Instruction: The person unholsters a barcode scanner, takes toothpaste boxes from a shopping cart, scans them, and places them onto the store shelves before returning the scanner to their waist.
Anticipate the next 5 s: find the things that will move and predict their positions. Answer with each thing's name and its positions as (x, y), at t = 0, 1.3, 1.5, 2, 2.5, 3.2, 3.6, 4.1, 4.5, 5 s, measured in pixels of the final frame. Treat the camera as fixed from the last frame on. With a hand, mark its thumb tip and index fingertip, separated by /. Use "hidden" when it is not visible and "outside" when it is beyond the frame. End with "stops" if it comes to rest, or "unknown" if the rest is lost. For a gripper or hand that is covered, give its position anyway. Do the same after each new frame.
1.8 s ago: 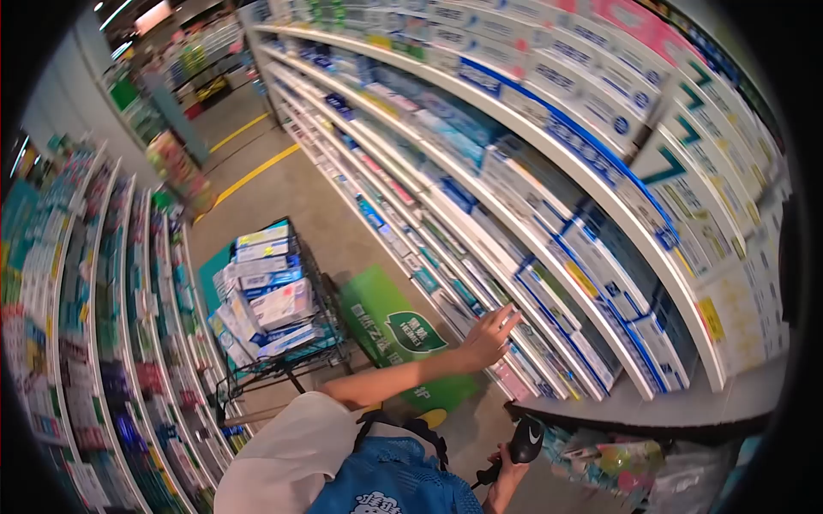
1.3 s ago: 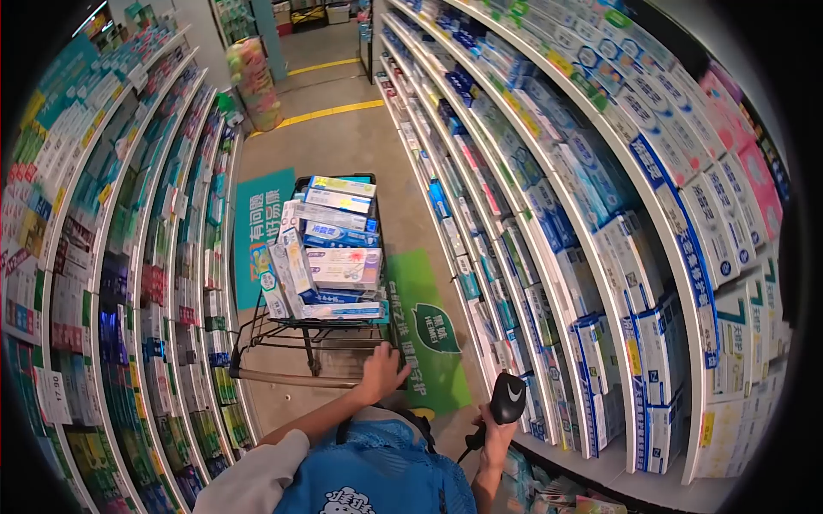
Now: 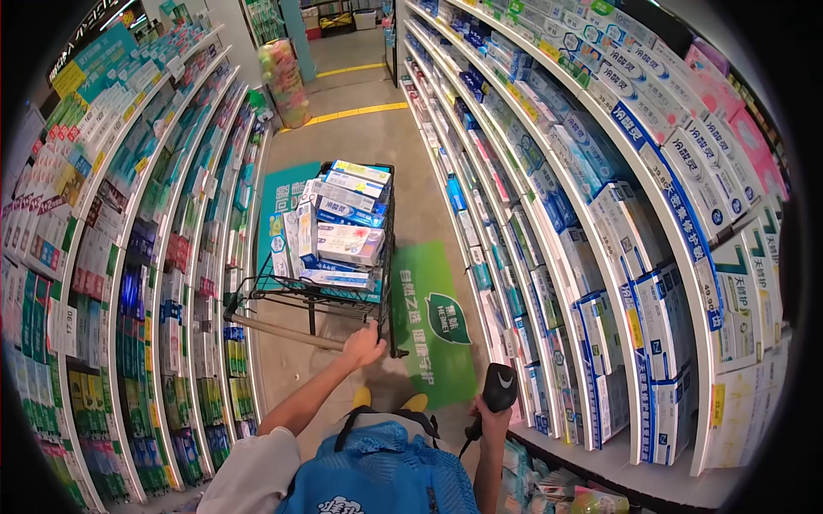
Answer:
black handheld barcode scanner: (499, 389) (426, 378) (438, 357) (479, 367) (483, 352) (462, 333) (462, 320) (458, 303) (467, 322) (468, 325)
black wire shopping cart: (332, 251) (313, 248) (318, 254) (317, 249) (328, 241) (327, 233) stops
white and blue toothpaste box with green flower: (360, 172) (360, 172) (360, 172) (360, 172) (360, 172) (360, 172) (360, 172) (355, 181) stops
left hand: (382, 341)/(372, 327) (265, 352)/(259, 346) (264, 348)/(257, 342) (263, 345)/(246, 333) (321, 308)/(305, 307) (345, 243)/(339, 245) (340, 221)/(335, 226) (347, 186)/(339, 186) (367, 190)/(340, 175) (357, 181)/(336, 175)
right hand: (478, 396)/(481, 397) (401, 388)/(408, 387) (414, 372)/(422, 370) (458, 374)/(462, 374) (459, 353)/(462, 357) (437, 330)/(443, 333) (437, 319)/(443, 320) (435, 305)/(442, 306) (443, 319)/(447, 322) (443, 321)/(445, 324)

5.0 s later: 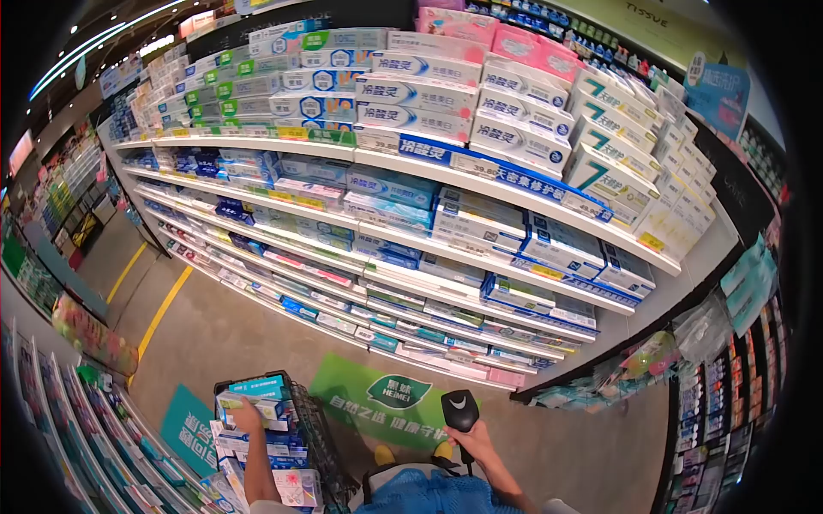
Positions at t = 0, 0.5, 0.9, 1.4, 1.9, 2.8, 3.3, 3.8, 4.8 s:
black handheld barcode scanner: (460, 411) (457, 396) (514, 382) (526, 377) (508, 395) (546, 390) (542, 396) (564, 389) (582, 417)
white and blue toothpaste box with green flower: (252, 407) (367, 410) (441, 421) (456, 418) (442, 400) (464, 396) (485, 380) (507, 386) (524, 298)
left hand: (244, 398)/(225, 410) (360, 412)/(366, 386) (446, 418)/(456, 392) (456, 412)/(459, 402) (434, 388)/(451, 399) (466, 395)/(472, 384) (493, 383)/(487, 377) (483, 369)/(465, 352) (524, 308)/(525, 290)
right hand: (444, 430)/(446, 428) (441, 417)/(441, 412) (502, 393)/(495, 386) (502, 387)/(505, 386) (494, 410)/(492, 397) (529, 399)/(526, 394) (523, 410)/(528, 395) (547, 405)/(549, 396) (572, 423)/(565, 420)

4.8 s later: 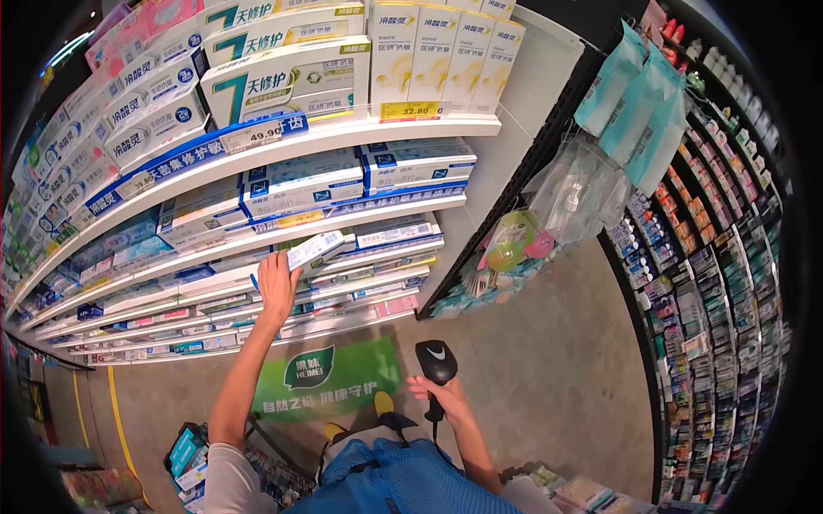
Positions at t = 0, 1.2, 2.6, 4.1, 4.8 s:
black handheld barcode scanner: (436, 364) (409, 373) (277, 409) (369, 341) (402, 338)
white and blue toothpaste box with green flower: (304, 254) hidden hidden (395, 234) (395, 234)
white and blue toothpaste box with green flower: (193, 475) (193, 475) (184, 475) (308, 385) (318, 385)
left hand: (298, 271)/(285, 252) (308, 326)/(294, 304) (188, 471)/(194, 474) (250, 385)/(267, 387) (300, 384)/(306, 397)
right hand: (419, 379)/(417, 372) (393, 389)/(397, 383) (274, 435)/(277, 428) (352, 364)/(353, 348) (388, 364)/(386, 346)

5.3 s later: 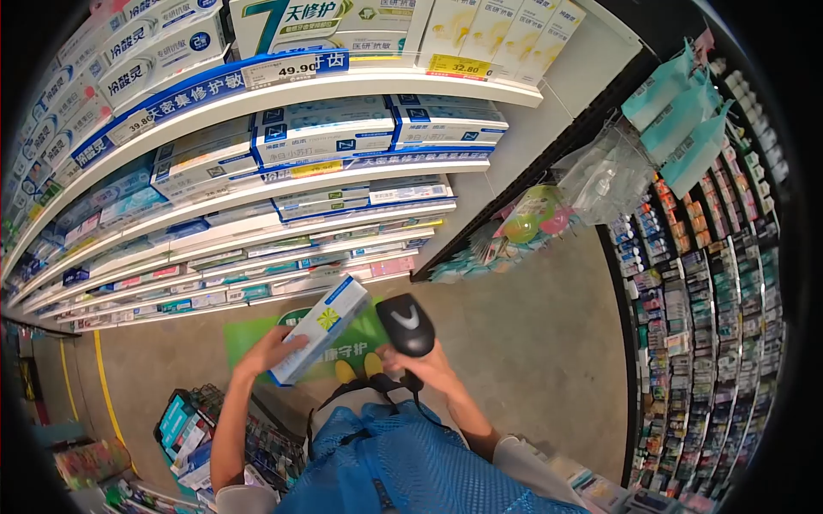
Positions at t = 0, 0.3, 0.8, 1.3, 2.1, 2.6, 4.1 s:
black handheld barcode scanner: (406, 326) (443, 322) (462, 294) (489, 259) (464, 266) (471, 276) (493, 288)
white and blue toothpaste box with green flower: (319, 330) (343, 317) (389, 307) (439, 278) (390, 284) (396, 315) (447, 306)
left hand: (305, 341)/(305, 348) (316, 345)/(306, 321) (354, 317)/(356, 314) (408, 307)/(401, 285) (373, 289)/(381, 292) (368, 308)/(381, 320) (429, 332)/(424, 307)
right hand: (388, 353)/(387, 338) (420, 334)/(422, 322) (443, 306)/(441, 295) (475, 272)/(469, 267) (446, 281)/(442, 275) (452, 292)/(447, 283) (474, 299)/(472, 293)

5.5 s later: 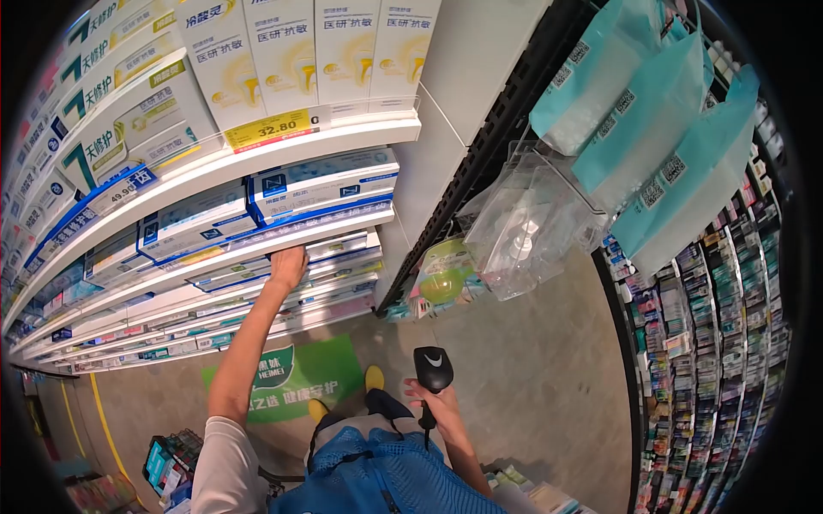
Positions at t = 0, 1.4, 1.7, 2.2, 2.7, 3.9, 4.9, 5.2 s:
black handheld barcode scanner: (432, 371) (426, 378) (415, 378) (312, 387) (231, 437) (226, 466) (203, 469) (192, 475)
black wire shopping cart: (177, 469) (177, 469) (177, 469) (177, 469) outside outside outside outside
left hand: (306, 255)/(302, 245) (299, 243)/(298, 234) (302, 278)/(298, 255) (224, 460)/(198, 451) outside outside outside outside
right hand: (414, 385)/(416, 375) (408, 393)/(409, 382) (397, 393)/(400, 381) (306, 409)/(306, 394) (234, 457)/(233, 441) (233, 485)/(229, 472) (213, 485)/(215, 479) (200, 490)/(204, 485)

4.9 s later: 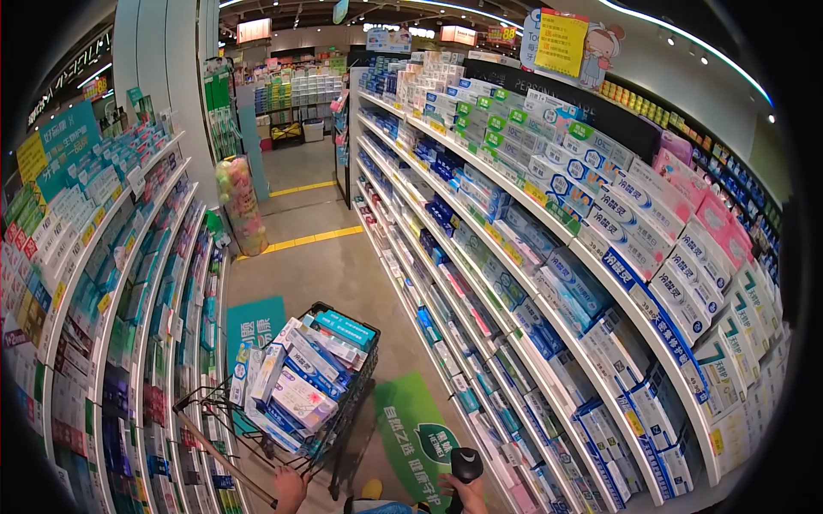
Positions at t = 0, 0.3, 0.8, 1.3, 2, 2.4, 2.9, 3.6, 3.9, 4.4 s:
black handheld barcode scanner: (465, 466) (452, 455) (458, 440) (485, 409) (476, 397) (469, 399) (465, 388) (472, 381) (476, 379) (510, 400)
black wire shopping cart: (302, 383) (301, 376) (310, 362) (324, 350) (330, 332) (327, 329) (327, 334) (327, 342) (346, 336) (346, 336)
left hand: (310, 475)/(288, 473) (307, 469)/(287, 465) (310, 451)/(290, 446) (323, 430)/(303, 429) (325, 404)/(307, 403) (320, 399)/(301, 396) (325, 412)/(304, 409) (314, 419)/(294, 410) (399, 397)/(393, 397) (464, 426)/(461, 426)
right hand: (452, 479)/(448, 475) (437, 464)/(435, 463) (440, 452)/(441, 448) (472, 418)/(470, 416) (462, 406)/(462, 403) (454, 407)/(460, 400) (452, 398)/(452, 395) (460, 389)/(459, 392) (462, 387)/(463, 385) (500, 404)/(493, 412)

